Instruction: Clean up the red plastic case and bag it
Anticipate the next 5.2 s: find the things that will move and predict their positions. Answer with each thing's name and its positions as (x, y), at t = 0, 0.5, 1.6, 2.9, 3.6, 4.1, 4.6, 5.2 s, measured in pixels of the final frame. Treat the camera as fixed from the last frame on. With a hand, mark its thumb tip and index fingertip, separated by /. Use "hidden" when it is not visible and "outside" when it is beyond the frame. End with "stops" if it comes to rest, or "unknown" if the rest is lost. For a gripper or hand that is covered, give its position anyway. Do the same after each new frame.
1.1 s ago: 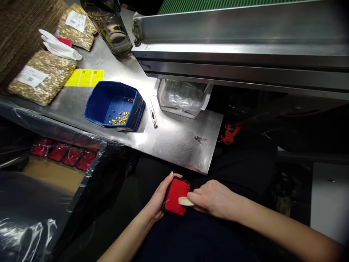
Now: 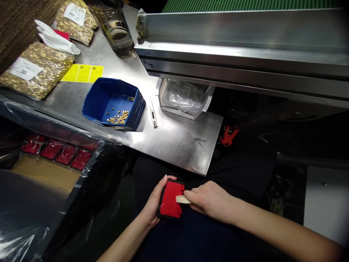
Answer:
red plastic case with black rim: (171, 199) (170, 198) (171, 196) (170, 195) (172, 194) (171, 195) (168, 200) (155, 193)
beige half-round scraper: (184, 199) (178, 201) (174, 196) (179, 194) (176, 197) (178, 202) (173, 180) (176, 146)
left hand: (168, 174)/(176, 179) (168, 174)/(176, 178) (167, 173)/(176, 177) (170, 172)/(178, 177) (170, 172)/(177, 177) (168, 172)/(177, 177) (165, 174)/(173, 176) (145, 179)/(151, 173)
right hand: (181, 204)/(185, 202) (180, 206)/(184, 204) (180, 200)/(184, 199) (177, 199)/(184, 199) (179, 200)/(187, 199) (180, 202)/(186, 201) (174, 183)/(177, 178) (233, 140)/(227, 134)

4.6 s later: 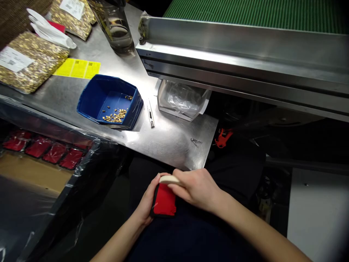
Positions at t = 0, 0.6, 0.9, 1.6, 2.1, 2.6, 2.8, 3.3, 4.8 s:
red plastic case with black rim: (164, 199) (152, 192) (155, 192) (152, 199) (151, 199) (167, 208) (170, 209) (167, 205) (180, 198)
beige half-round scraper: (170, 180) (175, 145) stops
orange air blow gun: (224, 138) (224, 138) (222, 140) (189, 205) (186, 206) (208, 195) (200, 192) (228, 147) (227, 137)
left hand: (162, 174)/(170, 176) (141, 179)/(148, 172) (144, 179)/(150, 173) (143, 191)/(150, 179) (142, 187)/(150, 177) (162, 223)/(175, 184) (163, 225)/(179, 183) (152, 187)/(167, 176) (169, 180)/(177, 172)
right hand: (171, 182)/(174, 178) (228, 142)/(222, 137) (228, 138)/(220, 133) (195, 207)/(198, 201) (192, 208)/(199, 204) (213, 191)/(210, 190) (210, 188)/(210, 185) (231, 143)/(223, 140) (196, 191)/(190, 192)

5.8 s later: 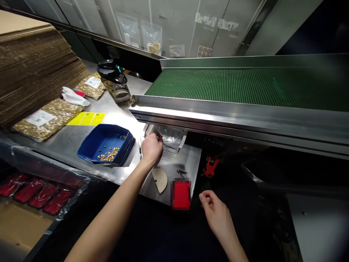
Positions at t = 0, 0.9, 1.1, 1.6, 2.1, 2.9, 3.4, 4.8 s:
red plastic case with black rim: (181, 194) (181, 194) (181, 194) (181, 194) (181, 194) (181, 194) (182, 198) (195, 207)
small clear plastic bag: hidden hidden (163, 141) (174, 176) (178, 184) (179, 195) (169, 210) (193, 182)
left hand: (160, 138)/(160, 138) (161, 149)/(168, 141) (165, 146)/(169, 144) (174, 201)/(182, 198) (178, 189)/(175, 193) (165, 183)/(168, 180) (164, 200)/(160, 202) (183, 184)/(184, 184)
right hand: (200, 195)/(200, 200) (192, 204)/(191, 212) (191, 205)/(189, 211) (172, 175)/(171, 175) (175, 198)/(178, 182) (192, 203)/(186, 193) (178, 216)/(179, 192) (197, 229)/(196, 232)

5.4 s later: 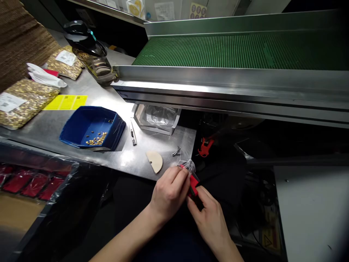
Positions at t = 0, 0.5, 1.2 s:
red plastic case with black rim: (191, 181) (205, 172) (188, 188)
small clear plastic bag: (187, 169) (204, 161) (182, 187)
left hand: (187, 179)/(191, 177) (194, 184)/(199, 185) (173, 185)/(170, 191)
right hand: (191, 196)/(187, 192) (205, 187)/(203, 186) (191, 212)/(191, 197)

